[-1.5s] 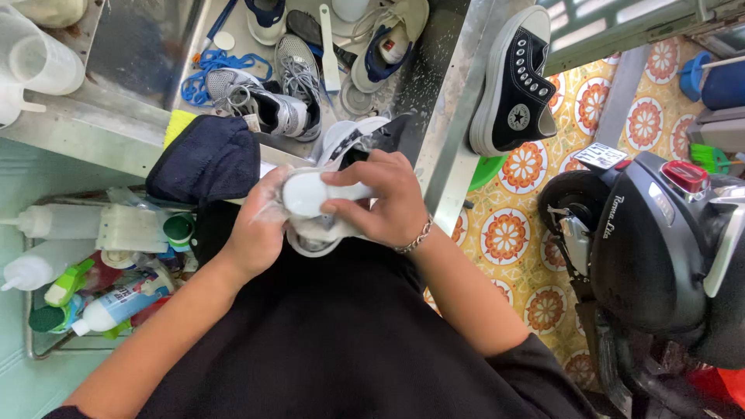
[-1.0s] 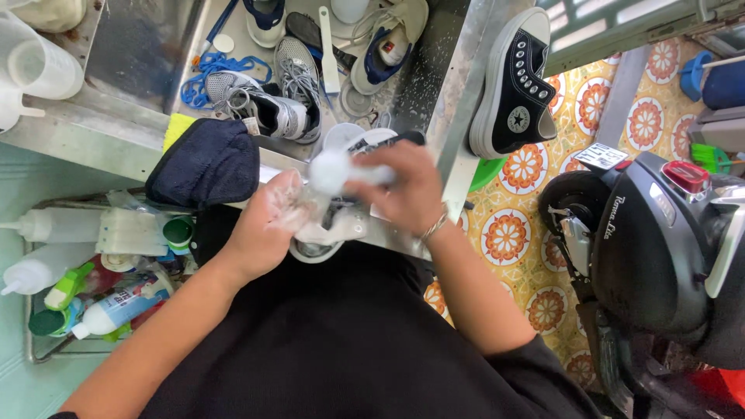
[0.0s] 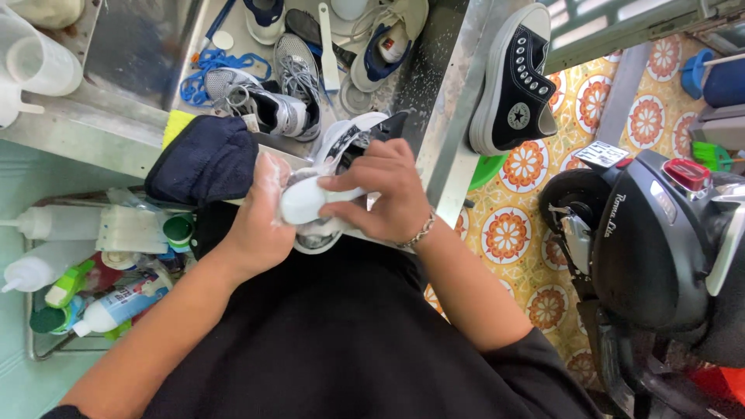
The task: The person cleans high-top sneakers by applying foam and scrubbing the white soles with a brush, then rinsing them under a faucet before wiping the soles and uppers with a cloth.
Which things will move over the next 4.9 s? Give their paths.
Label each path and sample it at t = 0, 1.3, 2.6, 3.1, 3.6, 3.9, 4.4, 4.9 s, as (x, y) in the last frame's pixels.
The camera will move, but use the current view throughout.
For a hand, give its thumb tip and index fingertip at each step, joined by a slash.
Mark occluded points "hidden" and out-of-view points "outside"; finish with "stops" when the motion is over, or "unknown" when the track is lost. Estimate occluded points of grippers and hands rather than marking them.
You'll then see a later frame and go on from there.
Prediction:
black high-top sneaker with white sole: (343, 149) (315, 156) (326, 162) (337, 154) (340, 157) (336, 155) (309, 161) (326, 137)
small white scrub brush: (314, 200) (410, 140) (355, 174) (341, 183) (335, 186) (353, 177) (388, 144) hidden
left hand: (297, 205)/(283, 167) (300, 215)/(336, 194) (333, 212)/(336, 188) (329, 206)/(336, 180) (329, 211)/(338, 185) (321, 196)/(332, 178) (290, 183)/(293, 164) (305, 150)/(311, 136)
right hand: (333, 218)/(335, 192) (404, 163)/(414, 140) (359, 199)/(369, 178) (356, 201)/(354, 176) (358, 214)/(354, 188) (370, 201)/(369, 175) (389, 167)/(394, 148) (364, 112)/(338, 120)

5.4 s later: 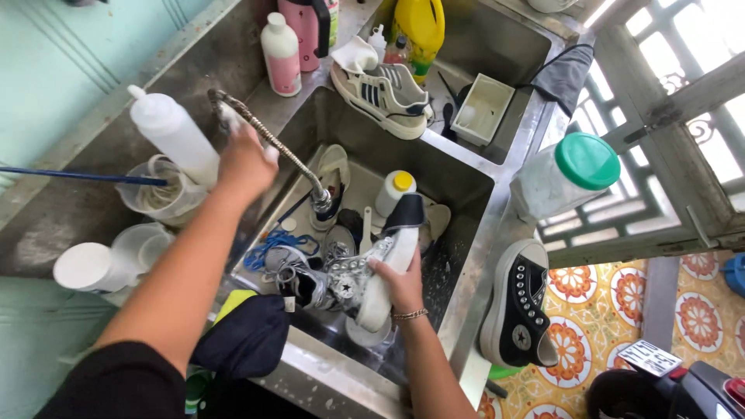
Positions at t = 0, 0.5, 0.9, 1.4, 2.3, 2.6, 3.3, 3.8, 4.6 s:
black high-top sneaker with white sole: (375, 270) (380, 276) (376, 262) (377, 253) (408, 231) (409, 234) (413, 229) (411, 232) (388, 238)
flexible chrome faucet sprayer: (318, 196) (329, 201) (364, 204) (361, 192) (366, 200) (358, 200) (350, 211) stops
left hand: (275, 145)/(258, 129) (320, 183)/(330, 191) (351, 203)/(361, 197) (367, 213)/(361, 179) (365, 220)/(366, 193) (367, 218)/(359, 196) (373, 219)/(361, 209) (381, 216)/(357, 228) (384, 215)/(364, 225)
right hand: (372, 264)/(396, 237) (371, 273)/(413, 241) (360, 271)/(404, 233) (358, 268)/(399, 223) (397, 238)/(432, 214) (404, 240)/(430, 219) (407, 235)/(427, 219) (406, 236)/(421, 227) (376, 246)/(392, 232)

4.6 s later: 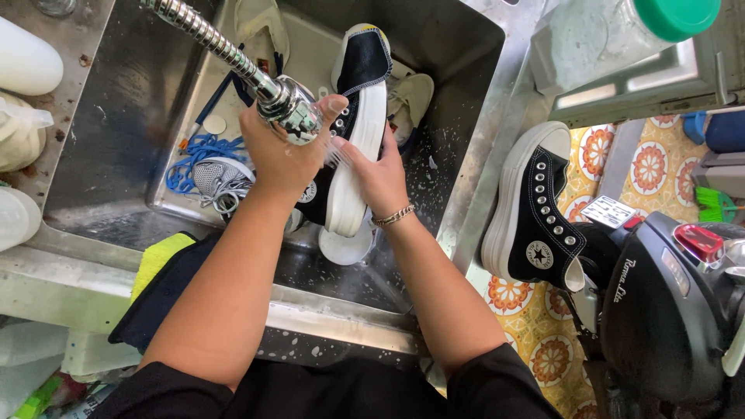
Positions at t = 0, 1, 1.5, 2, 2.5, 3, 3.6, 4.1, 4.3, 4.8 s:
black high-top sneaker with white sole: (355, 128) (334, 148) (330, 166) (335, 172) (333, 164) (338, 160) (352, 134) (362, 118) (368, 116) (366, 130)
left hand: (346, 98)/(317, 117) (339, 97)/(317, 126) (334, 90)/(316, 121) (338, 86)/(307, 118) (332, 82)/(301, 116) (338, 90)/(304, 122) (336, 89)/(304, 120) (338, 94)/(308, 120) (347, 95)/(295, 123) (351, 104)/(324, 72)
right hand: (340, 143)/(360, 117) (322, 165)/(363, 119) (299, 192)/(344, 141) (300, 204)/(364, 148) (296, 197)/(365, 131) (297, 187)/(370, 122) (332, 140)/(383, 109) (369, 121)/(408, 86) (389, 115)/(395, 92) (398, 116)/(375, 108)

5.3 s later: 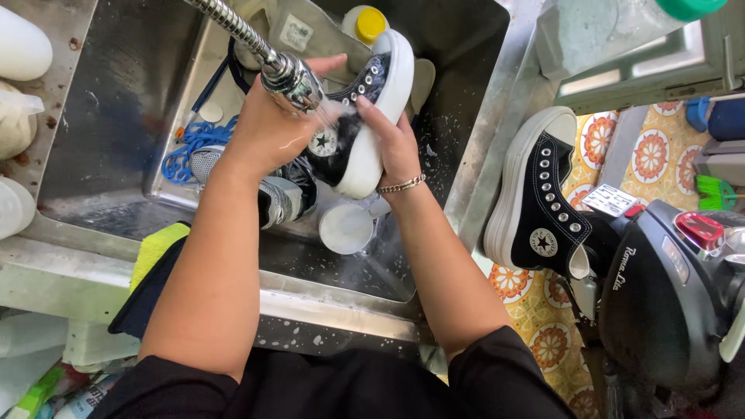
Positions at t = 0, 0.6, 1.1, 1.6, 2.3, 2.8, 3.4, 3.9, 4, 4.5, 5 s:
black high-top sneaker with white sole: (359, 114) (365, 102) (357, 93) (337, 88) (329, 108) (330, 105) (333, 106) (334, 103) (335, 101) (341, 98) (343, 102)
left hand: (344, 116)/(341, 61) (342, 133)/(313, 101) (338, 123)/(328, 98) (286, 88)/(299, 86) (257, 84)/(266, 83) (283, 95)/(285, 101) (300, 109)/(288, 104) (288, 100)/(283, 95) (292, 108)/(284, 91) (290, 107)/(285, 81) (298, 99)/(297, 90)
right hand: (363, 103)/(361, 94) (371, 101)/(378, 85) (351, 117)/(384, 77) (338, 122)/(367, 88) (351, 105)/(349, 97) (350, 108)/(358, 94) (356, 108)/(363, 96) (347, 116)/(363, 94) (348, 115)/(365, 92) (355, 112)/(372, 93) (343, 145)/(362, 105)

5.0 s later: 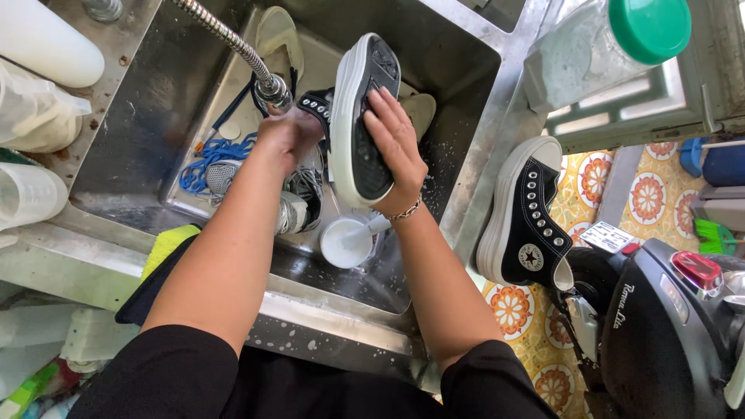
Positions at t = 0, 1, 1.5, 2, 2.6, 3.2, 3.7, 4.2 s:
black high-top sneaker with white sole: (352, 119) (349, 138) (353, 139) (364, 126) (367, 116) (346, 119) stops
flexible chrome faucet sprayer: (271, 90) (316, 85) (320, 92) (319, 85) (308, 85) (275, 89) stops
left hand: (311, 119)/(311, 112) (324, 91)/(329, 62) (341, 122)/(332, 75) (322, 116)/(301, 43) (330, 84)/(307, 52) (285, 119)/(278, 109) (310, 135)/(304, 108) (294, 99)/(298, 92)
right hand: (350, 145)/(368, 110) (370, 127)/(373, 119) (366, 131)/(365, 125) (381, 125)/(381, 117) (390, 112)/(395, 106) (375, 115)/(375, 110) stops

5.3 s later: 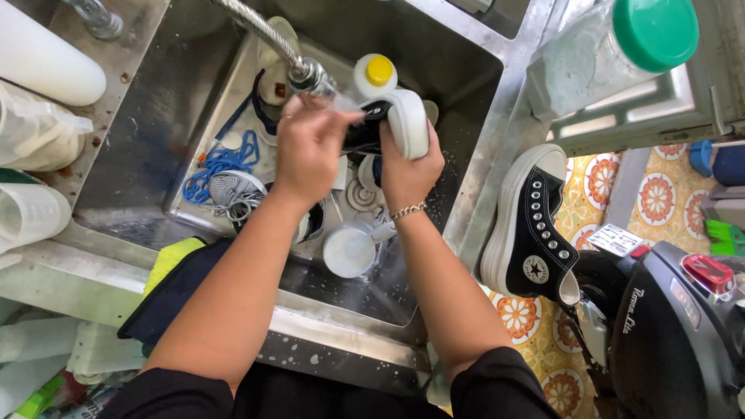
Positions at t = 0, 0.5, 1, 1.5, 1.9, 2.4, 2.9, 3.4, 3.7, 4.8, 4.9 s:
black high-top sneaker with white sole: (370, 126) (357, 133) (352, 140) (348, 140) (353, 133) (365, 122) (369, 120) (373, 113) (384, 108) (358, 133) (361, 134)
flexible chrome faucet sprayer: (307, 76) (263, 86) (326, 91) (321, 91) (317, 90) (314, 88) (316, 89) (311, 92) (310, 92) (280, 98) (280, 98)
left hand: (345, 121)/(349, 122) (279, 78)/(259, 60) (313, 93)/(309, 60) (311, 95)/(304, 61) (307, 96)/(301, 63) (294, 98)/(299, 63) (308, 100)/(308, 61) (302, 91)/(305, 64) (298, 89)/(298, 63) (305, 123)/(298, 116) (301, 122)/(296, 123)
right hand: (385, 120)/(409, 106) (378, 124)/(389, 126) (378, 121)/(372, 124) (376, 122)/(367, 123) (386, 117)/(374, 118) (400, 114)/(394, 110) (398, 117)/(393, 109) (409, 116)/(403, 105) (423, 112)/(419, 102) (393, 126)/(387, 124) (395, 125)/(388, 124)

